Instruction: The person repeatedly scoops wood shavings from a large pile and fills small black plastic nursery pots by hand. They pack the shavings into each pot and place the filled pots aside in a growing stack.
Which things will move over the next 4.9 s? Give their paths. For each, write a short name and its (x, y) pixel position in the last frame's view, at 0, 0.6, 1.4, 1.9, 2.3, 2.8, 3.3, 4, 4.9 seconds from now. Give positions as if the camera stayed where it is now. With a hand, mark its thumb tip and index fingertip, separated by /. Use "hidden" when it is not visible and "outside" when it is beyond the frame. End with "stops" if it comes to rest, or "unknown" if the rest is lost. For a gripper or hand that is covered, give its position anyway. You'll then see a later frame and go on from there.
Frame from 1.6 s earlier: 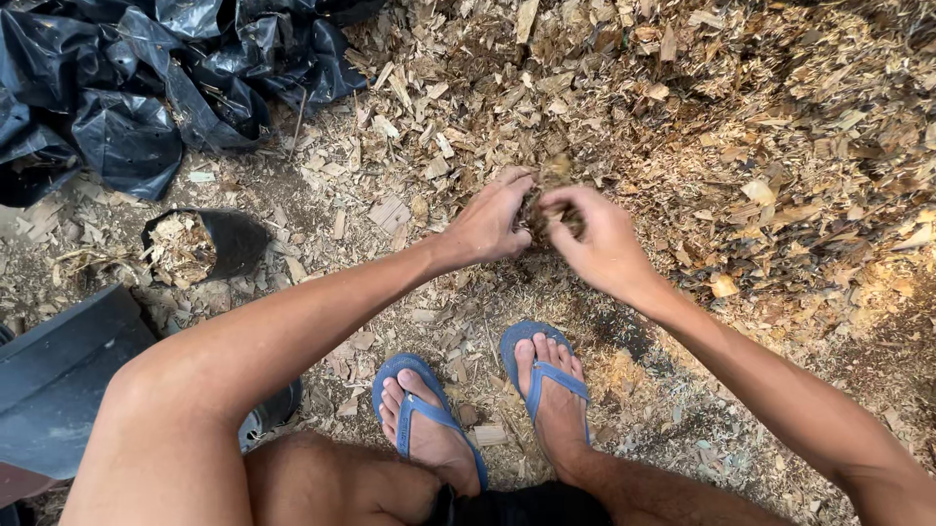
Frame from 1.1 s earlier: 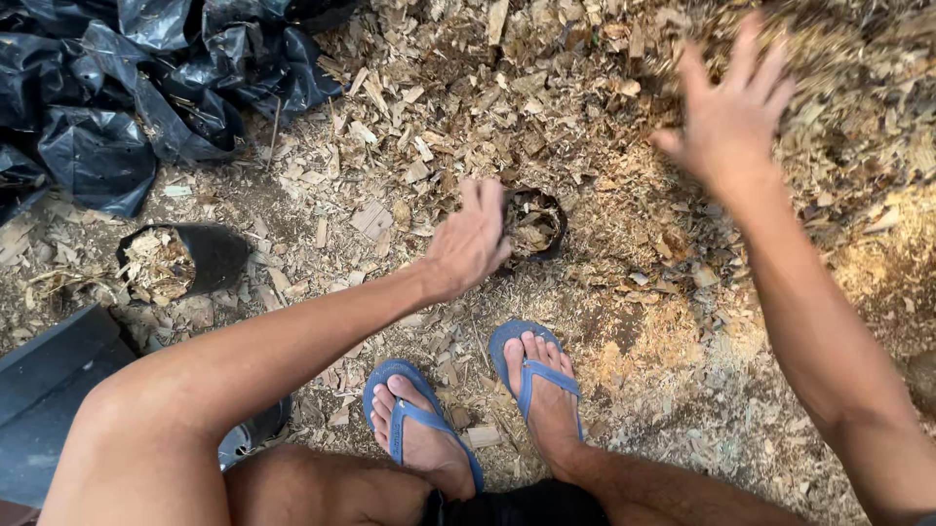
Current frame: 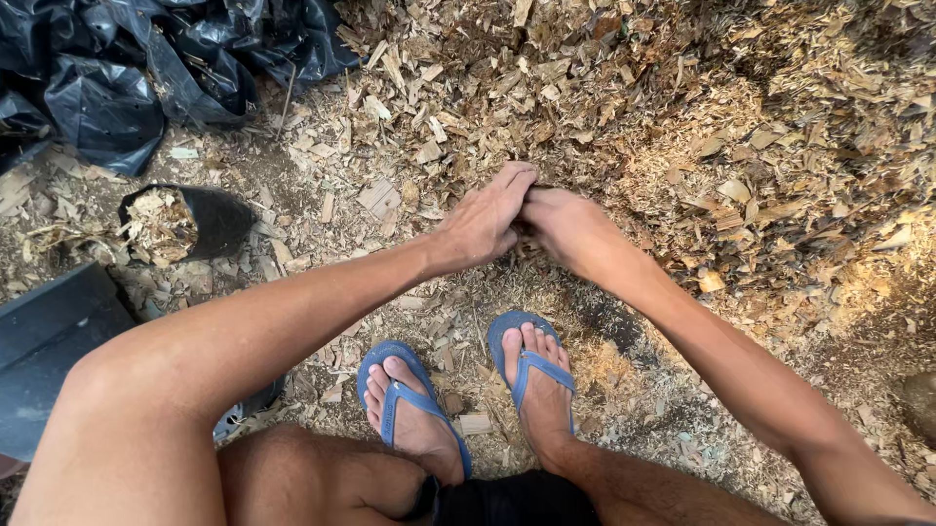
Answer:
small black plastic nursery bag: (529, 222) (507, 218) (538, 216) (518, 226) (523, 226) (526, 229) (541, 229) (536, 232) (539, 221)
left hand: (508, 228)/(534, 177) (498, 239)/(490, 264) (524, 210)/(506, 223) (505, 198)/(494, 206) (512, 231)/(499, 261) (499, 208)/(481, 228) (524, 220)/(502, 238) (505, 222)/(486, 236) (512, 233)/(498, 207)
right hand: (539, 229)/(524, 214) (524, 242)/(501, 223) (548, 241)/(538, 222) (519, 244)/(515, 225) (526, 236)/(516, 220) (513, 235)/(524, 231) (568, 235)/(593, 245) (576, 233)/(601, 253) (633, 212)/(622, 170)

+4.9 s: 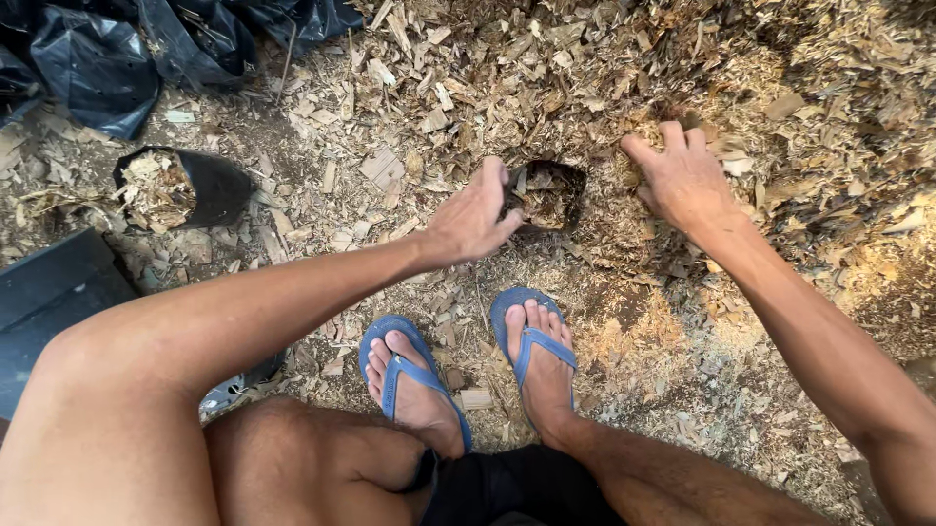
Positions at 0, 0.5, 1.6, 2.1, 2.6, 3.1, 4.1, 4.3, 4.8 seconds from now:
left hand: (518, 207)/(504, 181) (496, 225)/(497, 233) (501, 208)/(490, 220) (510, 200)/(481, 228) (508, 211)/(492, 198) (515, 223)/(498, 189) (516, 150)/(520, 138) (535, 165)/(537, 159) (531, 158)/(538, 147)
right hand: (641, 189)/(631, 145) (615, 141)/(623, 132) (587, 208)/(603, 221) (604, 185)/(630, 173) (638, 201)/(639, 170) (604, 148)/(593, 146) (565, 192)/(564, 170) (551, 176)/(550, 153) (545, 159)/(540, 128)

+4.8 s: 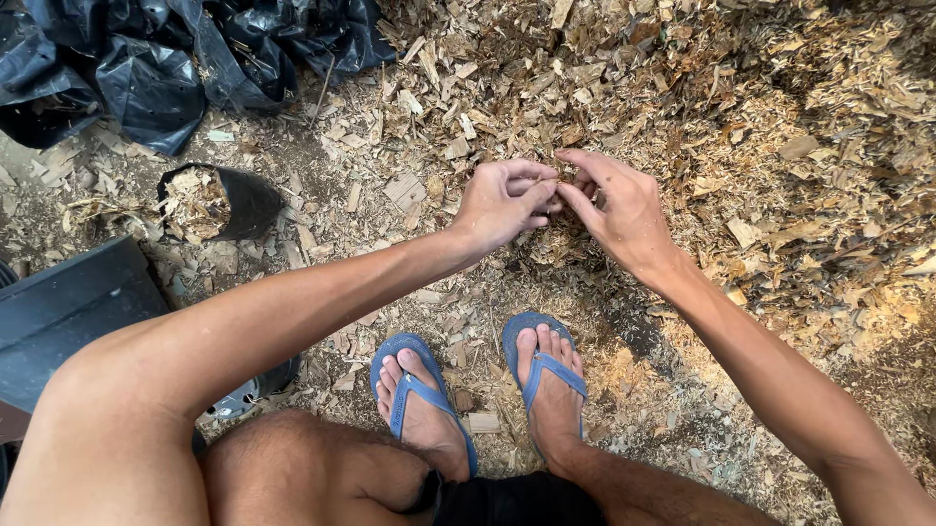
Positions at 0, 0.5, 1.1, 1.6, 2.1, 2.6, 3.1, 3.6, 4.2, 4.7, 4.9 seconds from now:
left hand: (549, 188)/(556, 177) (533, 170)/(538, 164) (526, 227)/(510, 242) (517, 229)/(500, 244) (528, 242)/(513, 258) (522, 230)/(506, 240) (519, 251)/(502, 262) (513, 237)/(500, 247) (518, 230)/(506, 226) (528, 237)/(507, 212) (528, 248)/(506, 218)
right hand: (563, 189)/(559, 160) (556, 178)/(561, 173) (603, 228)/(611, 241) (578, 229)/(595, 245) (592, 223)/(603, 253) (591, 237)/(604, 242) (557, 240)/(554, 227) (591, 254)/(595, 257) (621, 231)/(637, 181) (622, 230)/(615, 205) (578, 261)/(569, 237)

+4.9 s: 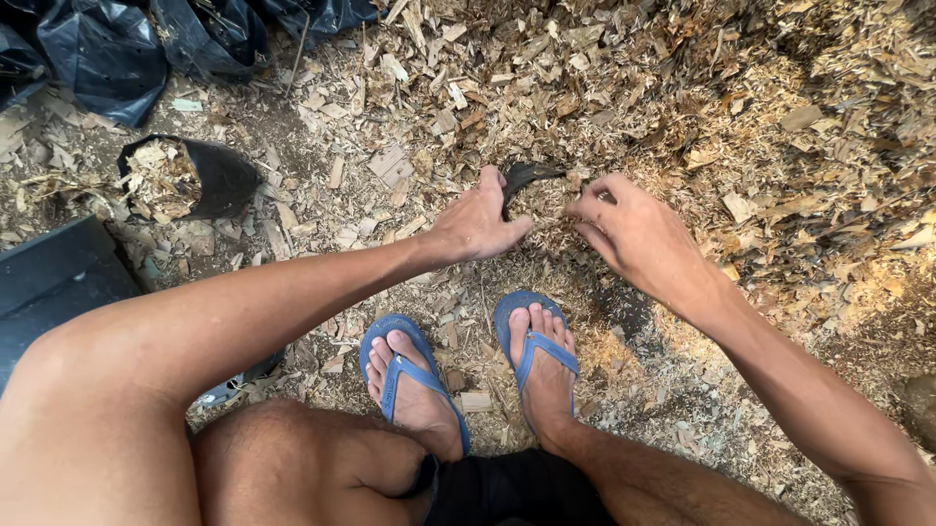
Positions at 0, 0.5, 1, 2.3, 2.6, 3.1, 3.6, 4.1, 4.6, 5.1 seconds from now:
small black plastic nursery bag: (538, 206) (536, 206) (488, 203) (263, 143) stops
small black plastic nursery bag: hidden hidden hidden hidden hidden (553, 91) (558, 187) (535, 187) (519, 136) (531, 197)
left hand: (519, 224)/(496, 192) (520, 226)/(496, 232) (460, 209)/(458, 229) (368, 13)/outside outside (498, 100)/(498, 99) (524, 203)/(555, 179) (532, 189)/(542, 165) (533, 173)/(557, 138) (527, 179)/(545, 157)
right hand: (571, 237)/(562, 212) (582, 225)/(572, 205) (533, 195)/(544, 195) (585, 187)/(577, 172) (575, 263)/(558, 237) (718, 79)/(722, 43) (639, 164)/(619, 143) (551, 178)/(539, 165) (532, 170)/(521, 161) (525, 219)/(514, 213)

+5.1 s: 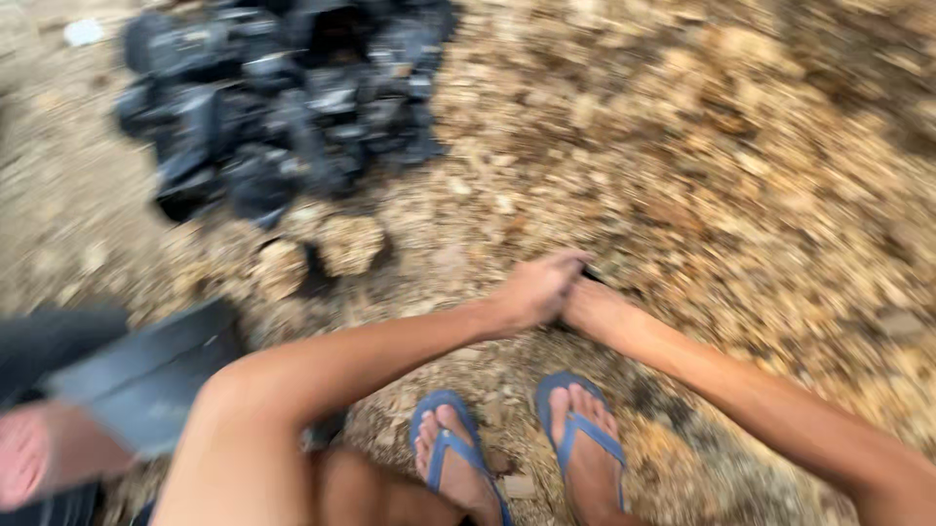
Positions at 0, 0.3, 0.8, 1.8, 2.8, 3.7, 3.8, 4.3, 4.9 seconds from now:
small black plastic nursery bag: (576, 292) (578, 307) (587, 314) (598, 291) (615, 293) (615, 293) (615, 293) (615, 290) (606, 295)
left hand: (569, 276)/(585, 258) (546, 308)/(576, 283) (555, 311)/(590, 284) (553, 286)/(580, 261) (585, 286)/(600, 258) (570, 301)/(591, 282) (565, 304)/(577, 297) (563, 291)/(607, 258) (581, 303)/(617, 260)
right hand: (573, 312)/(562, 306) (559, 326)/(554, 321) (560, 335)/(552, 328) (714, 250)/(745, 188) (691, 216)/(658, 216) (715, 247)/(706, 235) (720, 260)/(746, 216) (709, 280)/(716, 247) (635, 302)/(623, 288)

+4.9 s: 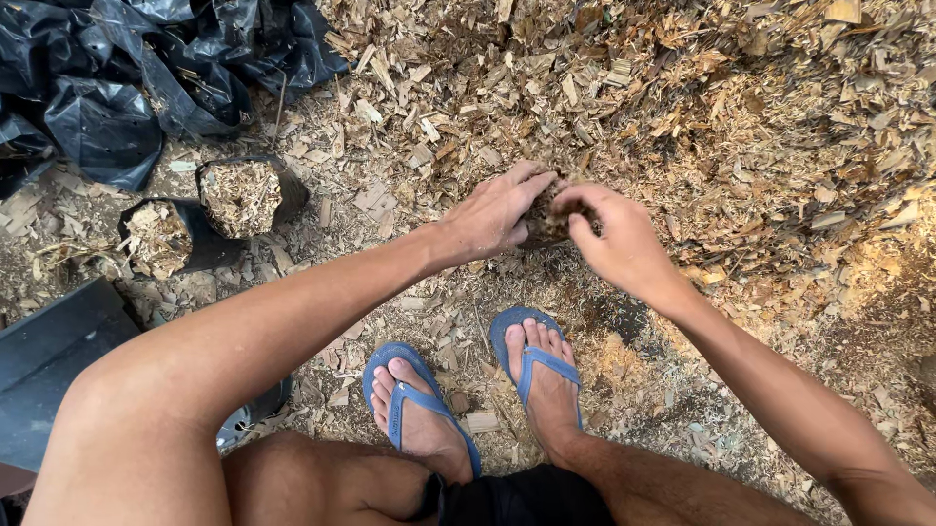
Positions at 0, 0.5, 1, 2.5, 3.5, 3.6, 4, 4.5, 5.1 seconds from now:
small black plastic nursery bag: (546, 216) (543, 223) (532, 229) (520, 226) (534, 225) (536, 224) (530, 228) (528, 233) (522, 231)
left hand: (520, 228)/(554, 177) (516, 220)/(490, 233) (495, 231)/(480, 235) (501, 239)/(477, 239) (498, 246)/(481, 224) (498, 240)/(485, 218) (497, 233)/(481, 205) (493, 234)/(488, 219) (502, 237)/(472, 235)
right hand: (575, 220)/(562, 206) (580, 224)/(594, 235) (575, 231)/(590, 240) (523, 243)/(513, 227) (627, 142)/(625, 134) (615, 159)/(599, 150) (554, 226)/(544, 213) (563, 229)/(554, 205) (563, 189)/(560, 180)

